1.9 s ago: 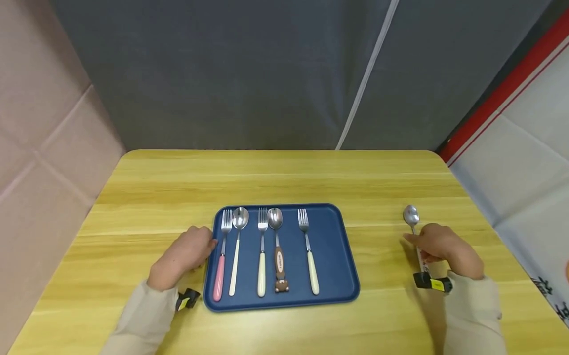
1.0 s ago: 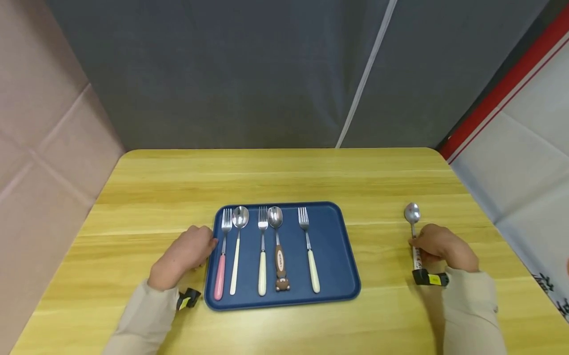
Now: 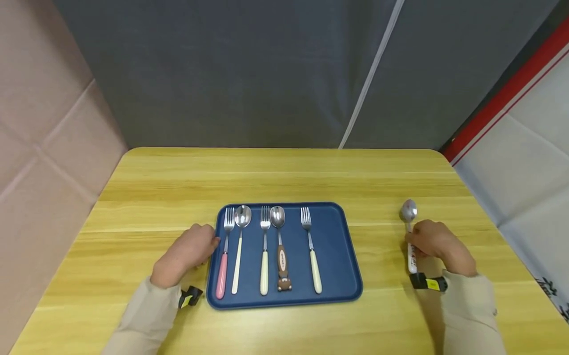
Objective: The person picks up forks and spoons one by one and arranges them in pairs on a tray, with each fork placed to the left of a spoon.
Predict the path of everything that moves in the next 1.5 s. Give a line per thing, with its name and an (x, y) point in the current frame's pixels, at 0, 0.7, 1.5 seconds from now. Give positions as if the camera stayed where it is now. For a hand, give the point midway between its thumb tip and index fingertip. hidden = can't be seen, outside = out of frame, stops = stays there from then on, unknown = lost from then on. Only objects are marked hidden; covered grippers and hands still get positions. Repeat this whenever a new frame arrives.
spoon with white patterned handle: (411, 240) (379, 231) (337, 239)
right hand: (413, 242) (380, 236) (340, 243)

